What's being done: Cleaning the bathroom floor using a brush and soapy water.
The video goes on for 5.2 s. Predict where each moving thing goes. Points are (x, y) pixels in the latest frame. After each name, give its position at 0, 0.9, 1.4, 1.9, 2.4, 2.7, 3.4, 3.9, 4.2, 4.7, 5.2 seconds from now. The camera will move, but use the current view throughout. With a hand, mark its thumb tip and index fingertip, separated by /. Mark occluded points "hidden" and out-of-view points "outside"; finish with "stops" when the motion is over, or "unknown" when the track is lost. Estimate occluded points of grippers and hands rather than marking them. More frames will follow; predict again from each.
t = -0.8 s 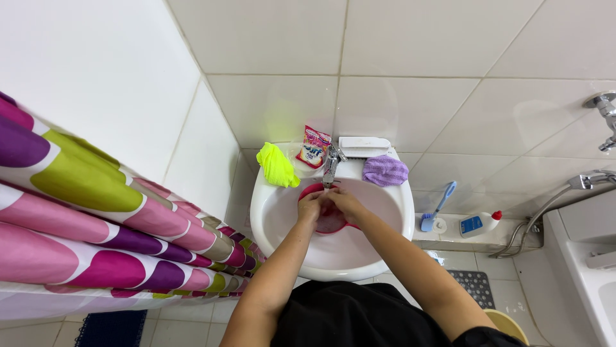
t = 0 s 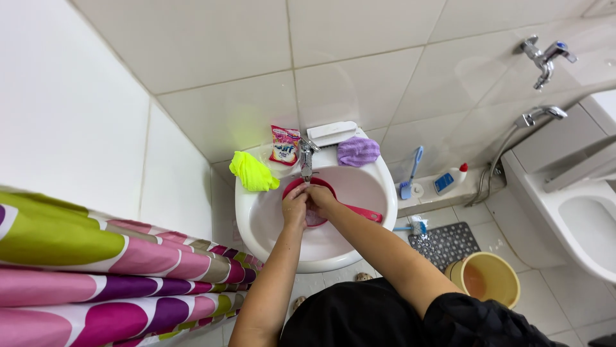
red plastic water dipper: (316, 211) (330, 196) (354, 189) stops
blue long-handled brush with round white bristles: (399, 228) (399, 228) (399, 228) (399, 228) (399, 228) (399, 228) (399, 228) (434, 228) (480, 236) (507, 236) (489, 231)
left hand: (307, 192)/(306, 183) (340, 195)/(342, 189) (371, 201)/(370, 195) (425, 203)/(427, 197) (487, 223)/(488, 218) (493, 236)/(490, 231) (466, 237)/(461, 234) (441, 229)/(440, 227) (473, 241)/(476, 238) (474, 248)/(471, 244) (456, 230)/(449, 233)
right hand: (304, 190)/(301, 188) (353, 204)/(350, 194) (384, 199)/(386, 197) (433, 211)/(430, 206) (482, 232)/(481, 228) (488, 244)/(485, 242) (477, 245)/(475, 242) (461, 241)/(458, 240) (476, 242)/(468, 246) (505, 236)/(501, 235) (490, 221)/(483, 222)

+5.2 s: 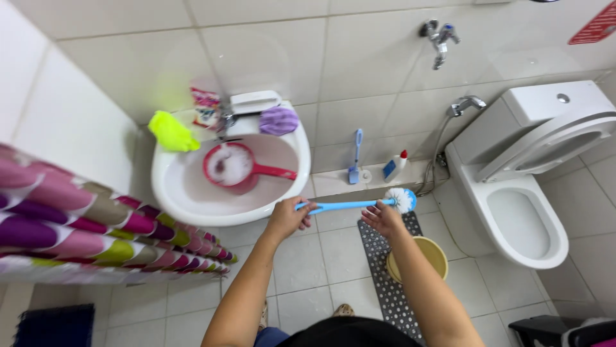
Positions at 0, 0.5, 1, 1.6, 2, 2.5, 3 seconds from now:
red plastic water dipper: (234, 166) (247, 168) (230, 166) (257, 156) (261, 145) (254, 150) (259, 153)
blue long-handled brush with round white bristles: (350, 204) (296, 214) (266, 214) (274, 190) (268, 181) (252, 169) (268, 178)
chrome faucet lever: (226, 112) (226, 112) (226, 112) (226, 112) (226, 112) (226, 87) (229, 88)
left hand: (315, 203)/(312, 207) (274, 203)/(278, 212) (252, 209)/(258, 217) (246, 185)/(254, 194) (239, 148)/(247, 161) (231, 143)/(243, 151) (238, 153)/(247, 163)
right hand: (381, 201)/(375, 202) (291, 179)/(289, 164) (269, 191)/(273, 187) (290, 179)/(297, 174) (292, 165)/(300, 155) (249, 118)/(243, 100) (273, 173)/(291, 175)

